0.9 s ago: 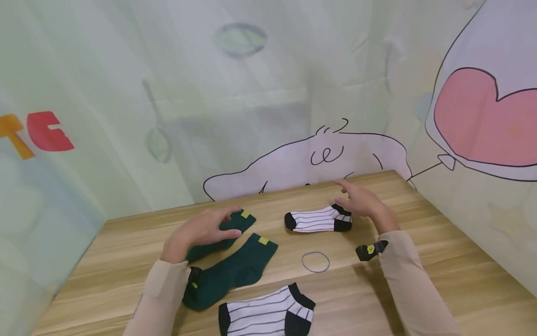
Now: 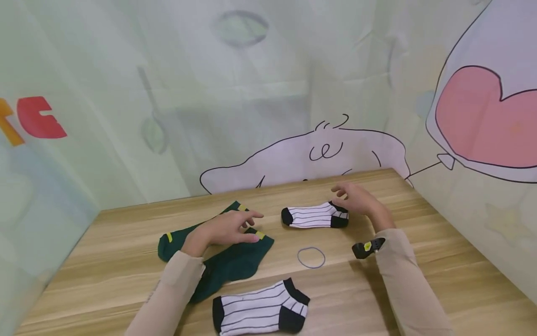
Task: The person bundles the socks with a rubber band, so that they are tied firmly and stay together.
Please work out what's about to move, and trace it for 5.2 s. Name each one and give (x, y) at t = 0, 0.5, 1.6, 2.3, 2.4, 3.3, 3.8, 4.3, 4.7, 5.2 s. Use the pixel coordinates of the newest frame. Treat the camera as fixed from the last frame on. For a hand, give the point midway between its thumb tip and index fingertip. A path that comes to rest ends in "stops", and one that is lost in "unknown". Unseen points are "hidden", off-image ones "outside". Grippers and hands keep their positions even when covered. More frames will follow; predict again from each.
white striped ankle sock: (314, 217) (314, 217) (314, 217) (309, 221) (309, 221) (309, 221) (306, 219) (305, 219) stops
left hand: (251, 225) (259, 224) (271, 230) (269, 235) (270, 235) (269, 233) (267, 230) (264, 229) stops
right hand: (321, 195) (323, 198) (320, 206) (319, 211) (320, 211) (321, 208) (320, 206) (318, 205) (317, 205) (314, 203)

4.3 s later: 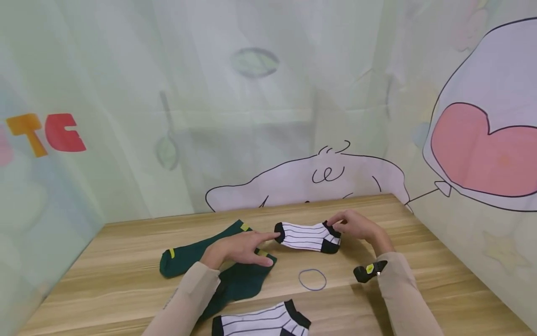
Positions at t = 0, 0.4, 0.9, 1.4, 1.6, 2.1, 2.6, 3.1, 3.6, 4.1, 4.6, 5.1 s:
white striped ankle sock: (307, 237) (305, 236) (304, 235) (301, 235) (299, 235) (295, 235) (293, 238) (290, 238) (288, 240) (286, 244) (283, 249) (278, 256)
left hand: (267, 246) (266, 245) (264, 243) (261, 244) (258, 246) (253, 248) (250, 250) (246, 250) (242, 250) (238, 254) (232, 259) (226, 264)
right hand: (320, 224) (319, 224) (316, 222) (313, 223) (311, 223) (308, 222) (307, 222) (305, 220) (304, 219) (302, 223) (301, 227) (298, 234)

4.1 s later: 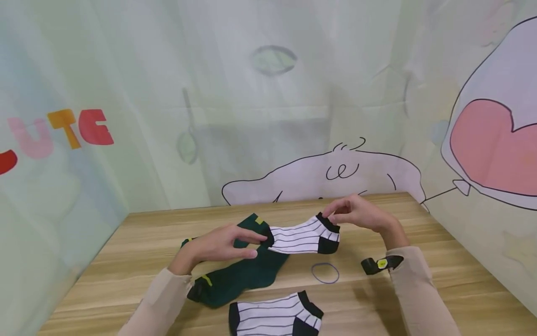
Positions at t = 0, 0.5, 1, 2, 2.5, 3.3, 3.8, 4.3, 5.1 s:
white striped ankle sock: (300, 238) (297, 242) (292, 248) (285, 274) (281, 283) (280, 304) (278, 312) (278, 315) (282, 301)
left hand: (253, 245) (248, 249) (243, 254) (231, 274) (226, 280) (222, 304) (220, 314) (221, 322) (226, 316)
right hand: (316, 218) (315, 221) (311, 228) (306, 247) (304, 255) (301, 272) (297, 281) (293, 288) (296, 281)

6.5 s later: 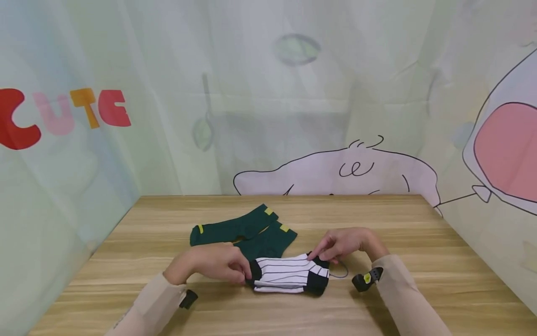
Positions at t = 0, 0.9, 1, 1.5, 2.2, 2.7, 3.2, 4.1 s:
left hand: (238, 277) (240, 272) (238, 272) (238, 270) (228, 255) (212, 249) (207, 249) (207, 253)
right hand: (304, 258) (294, 248) (291, 246) (287, 239) (286, 231) (285, 230) (284, 229) (278, 229)

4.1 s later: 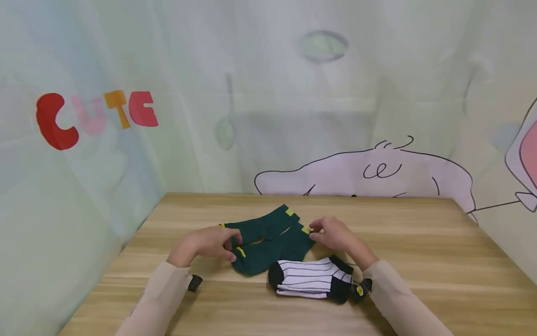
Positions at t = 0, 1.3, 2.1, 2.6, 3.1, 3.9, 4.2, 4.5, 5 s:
dark green sock with yellow marks: (274, 251) (273, 250) (275, 255) (278, 250) (287, 246) (293, 244) (297, 247) (301, 257) (305, 262)
left hand: (229, 251) (230, 256) (226, 252) (227, 242) (232, 236) (236, 233) (239, 235) (242, 238) (244, 243)
right hand: (299, 230) (297, 233) (300, 235) (307, 228) (314, 224) (325, 225) (331, 229) (336, 237) (342, 243)

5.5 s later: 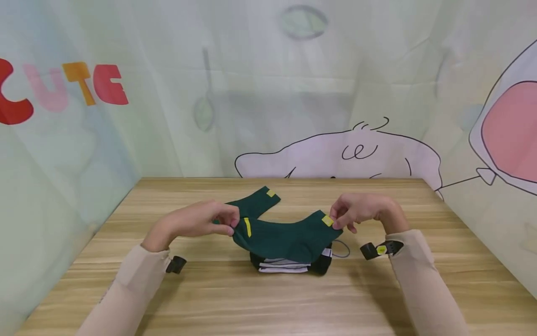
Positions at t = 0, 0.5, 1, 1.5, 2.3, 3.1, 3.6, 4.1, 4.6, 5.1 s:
dark green sock with yellow marks: (286, 240) (283, 247) (282, 250) stops
left hand: (223, 231) (223, 235) (221, 237) (221, 238) (221, 241) (223, 246) (226, 245) (228, 243) (229, 239) (228, 234)
right hand: (324, 226) (321, 232) (319, 237) (319, 238) (320, 241) (318, 242) (314, 236) (309, 230) (301, 226) (291, 214)

